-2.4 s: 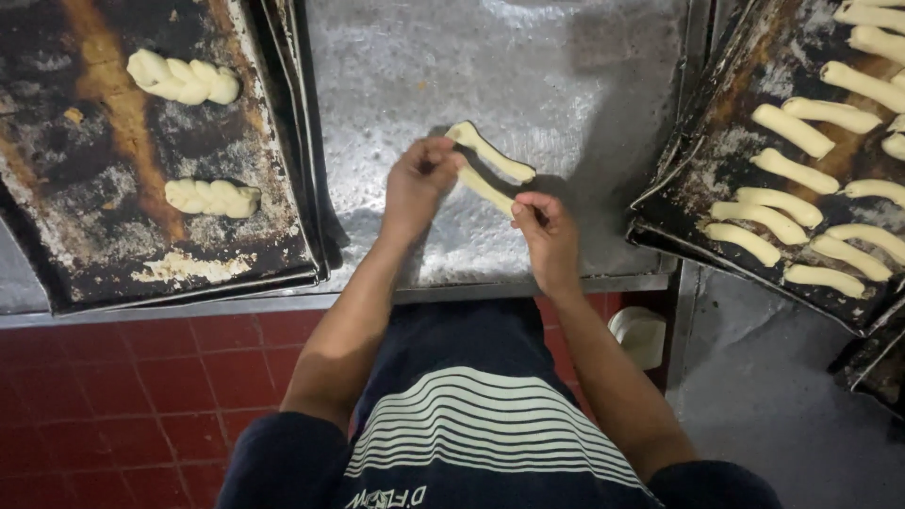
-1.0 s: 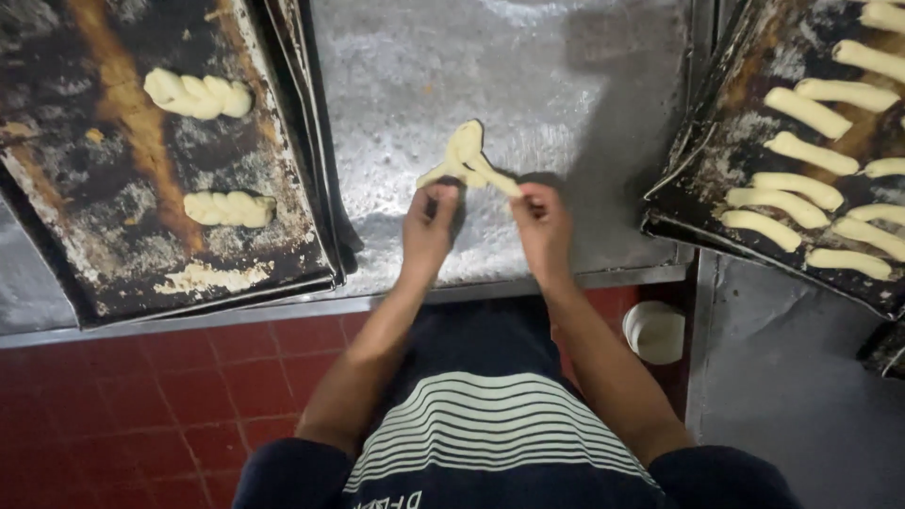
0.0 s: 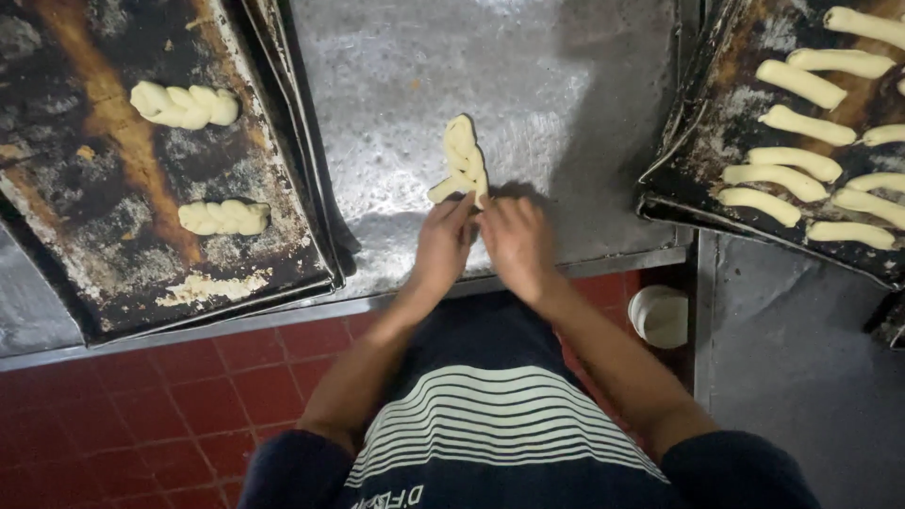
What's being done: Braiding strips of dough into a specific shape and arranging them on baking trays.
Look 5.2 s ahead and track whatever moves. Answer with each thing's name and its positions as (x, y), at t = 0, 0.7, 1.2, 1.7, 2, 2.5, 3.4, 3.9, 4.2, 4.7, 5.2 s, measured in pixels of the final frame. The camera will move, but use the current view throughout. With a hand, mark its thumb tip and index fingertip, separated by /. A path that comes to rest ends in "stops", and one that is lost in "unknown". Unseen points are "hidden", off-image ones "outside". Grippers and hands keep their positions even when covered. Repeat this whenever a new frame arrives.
braided dough piece: (462, 161) (464, 161) (466, 158) (461, 167) (458, 167) (224, 61) outside stops
braided dough piece: (184, 105) (184, 105) (184, 105) (184, 105) (184, 105) (184, 105) (165, 107) (179, 119) stops
left hand: (473, 219)/(474, 196) (473, 222)/(464, 198) (493, 263)/(500, 248) (434, 145)/(433, 133) (426, 164)/(422, 135) (174, 49)/(161, 31) (136, 97)/(124, 85) (176, 115)/(148, 93) (445, 92)/(439, 72) (663, 24)/(653, 6) outside
right hand: (478, 221)/(480, 204) (478, 213)/(484, 196) (480, 209)/(491, 191) (483, 205)/(498, 199) (479, 204)/(502, 149) (244, 100)/(242, 58) (177, 132)/(163, 91) (542, 157)/(540, 147) outside outside outside

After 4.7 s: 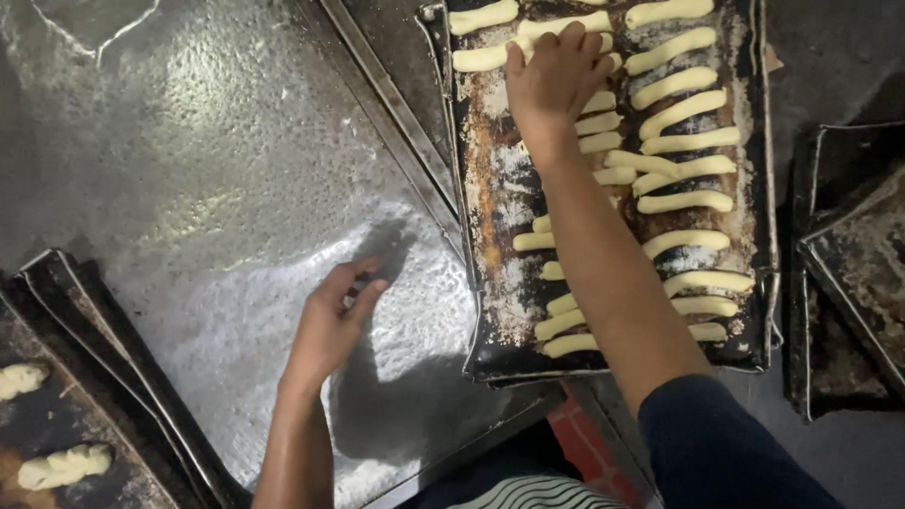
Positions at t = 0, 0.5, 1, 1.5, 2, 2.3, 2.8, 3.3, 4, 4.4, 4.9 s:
dough strip: (484, 59) (491, 128) (608, 141) (512, 177) (407, 217) (365, 344) (314, 372) (332, 376) (358, 383) (358, 383) (363, 369)
dough strip: (484, 17) (456, 31) (404, 44) (326, 418) (214, 507) (205, 505) outside outside outside (265, 473) (241, 475)
dough strip: (563, 24) (563, 24) (563, 24) (519, 2) (258, 228) (249, 419) (256, 434) (263, 447) stops
left hand: (381, 285)/(380, 262) (427, 39)/(432, 10) (381, 12)/outside (303, 387)/(307, 391) (236, 475)/(244, 468) (228, 467)/(233, 455) (285, 451)/(267, 453) outside/(263, 508) outside (281, 412)/(276, 412) (353, 358)/(363, 346)
right hand: (513, 41)/(542, 60) (534, 109)/(530, 96) (603, 28)/(599, 64) (572, 4)/outside (342, 157)/(350, 125) (318, 318)/(347, 307) (256, 407)/(230, 408) (336, 389)/(343, 380) (279, 449)/(232, 427) (335, 439)/(339, 427) (398, 365)/(401, 359)

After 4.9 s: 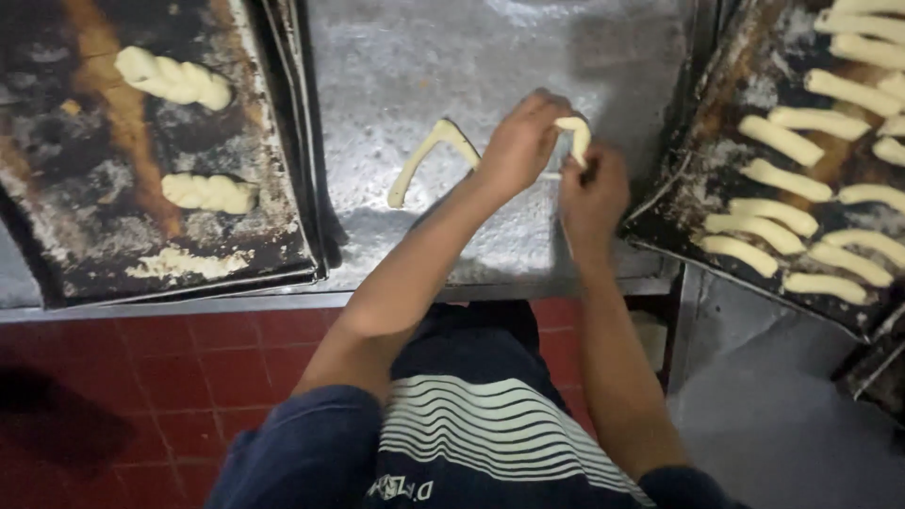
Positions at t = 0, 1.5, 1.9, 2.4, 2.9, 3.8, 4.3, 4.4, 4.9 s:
dough strip: (578, 136) (443, 178) hidden hidden hidden hidden hidden hidden hidden
braided dough piece: hidden hidden (438, 154) (430, 162) (441, 158) (442, 159) (445, 160) (447, 163) (446, 172)
left hand: (561, 123)/(576, 117) (386, 182)/(382, 177) (407, 166)/(426, 156) (460, 162)/(462, 163) (401, 172)/(403, 159) (447, 210)/(440, 193) (437, 229)/(449, 209) (437, 251)/(448, 230) (435, 149)/(446, 138)
right hand: (575, 162)/(584, 158) (446, 235)/(450, 243) (438, 232)/(440, 213) (456, 199)/(466, 193) (480, 197)/(491, 177) (466, 207)/(475, 199) (455, 239)/(448, 230) (462, 212)/(470, 199) (448, 213)/(455, 212)

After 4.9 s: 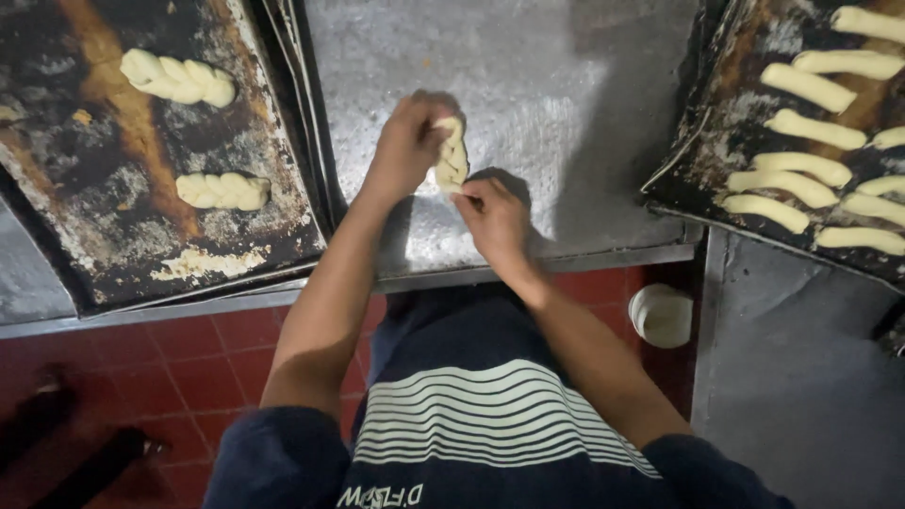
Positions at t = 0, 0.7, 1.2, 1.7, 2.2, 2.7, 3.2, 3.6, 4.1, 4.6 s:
braided dough piece: (451, 154) (445, 162) (127, 224) (105, 231) stops
dough strip: hidden hidden hidden hidden hidden outside outside outside (331, 171) (407, 183)
dough strip: hidden hidden hidden hidden hidden hidden outside outside (517, 131) (529, 148)
dough strip: hidden hidden hidden hidden outside outside outside outside (438, 119) (444, 139)
left hand: (439, 131)/(449, 119) (417, 177)/(411, 163) (62, 268)/(40, 261) (147, 197)/(148, 200) (597, 24)/outside outside outside outside (356, 153)/(347, 149) (420, 175)/(415, 165)
right hand: (457, 196)/(464, 194) (454, 189)/(470, 127) (112, 236)/(72, 217) (386, 241)/(382, 232) (899, 53)/(886, 53) outside outside outside (499, 79)/(499, 64) (458, 118)/(456, 108)

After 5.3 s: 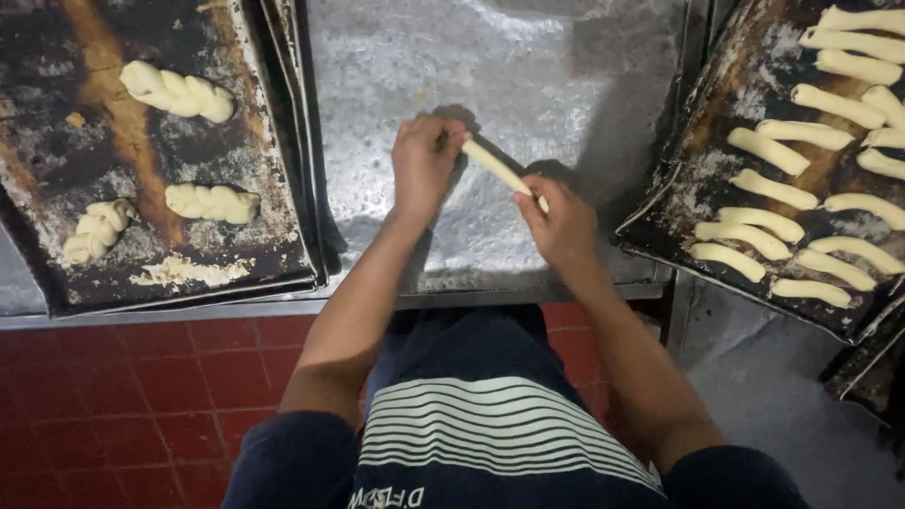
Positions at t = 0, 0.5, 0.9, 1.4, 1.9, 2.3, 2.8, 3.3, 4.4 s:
dough strip: (502, 173) (507, 148) (507, 148) (516, 167) hidden hidden hidden hidden hidden
dough strip: (542, 204) (512, 198) (494, 182) (494, 179) hidden hidden hidden hidden hidden
braided dough piece: hidden hidden hidden hidden (469, 157) (468, 161) (468, 169) (470, 171) (458, 188)
left hand: (468, 134)/(460, 133) (478, 192)/(483, 185) (467, 145)/(461, 135) (446, 138)/(427, 106) (498, 219)/(498, 209) (458, 200)/(459, 190) (485, 228)/(476, 212) (467, 261)/(475, 241) (443, 189)/(437, 173)
right hand: (514, 199)/(523, 187) (541, 203)/(546, 189) (528, 212)/(536, 206) (538, 201)/(550, 192) (520, 194)/(531, 190) (514, 198)/(513, 186) (494, 215)/(502, 209) (494, 226)/(494, 214) (468, 200)/(478, 172)

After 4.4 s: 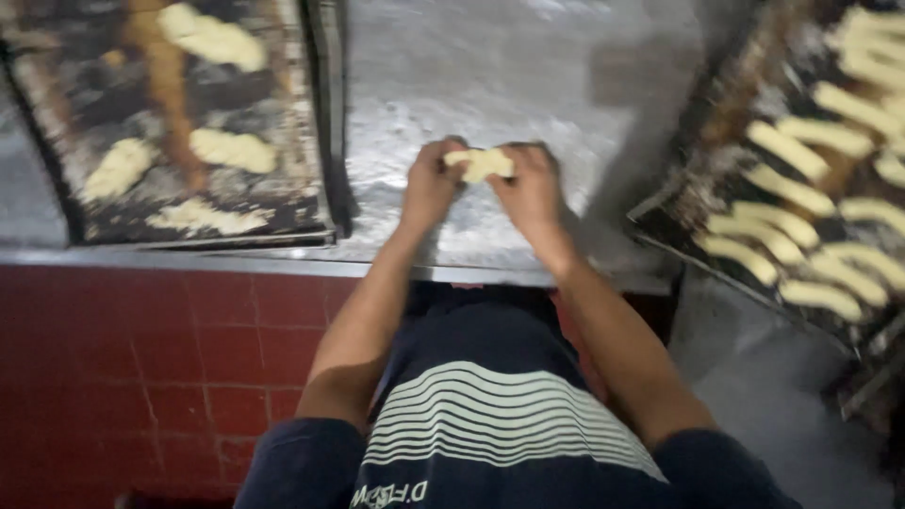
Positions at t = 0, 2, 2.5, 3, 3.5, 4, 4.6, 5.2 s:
braided dough piece: (478, 163) hidden hidden hidden hidden hidden (100, 36) (100, 36)
dough strip: hidden hidden outside outside (888, 35) (786, 41) (441, 189) (544, 115)
dough strip: hidden hidden (898, 62) outside outside (886, 51) (511, 213) (574, 172)
dough strip: (880, 80) (880, 80) (880, 80) (880, 80) (880, 80) (882, 30) (494, 98) (494, 98)
left hand: (464, 162)/(460, 147) (351, 194)/(351, 172) (903, 23)/outside outside (881, 48)/(869, 33) (796, 56)/(803, 18) (452, 190)/(447, 174) (502, 134)/(500, 122)
right hand: (487, 176)/(500, 148) (712, 146)/(710, 136) outside outside outside (857, 38)/(864, 20) (451, 223)/(459, 177) (571, 177)/(565, 154)

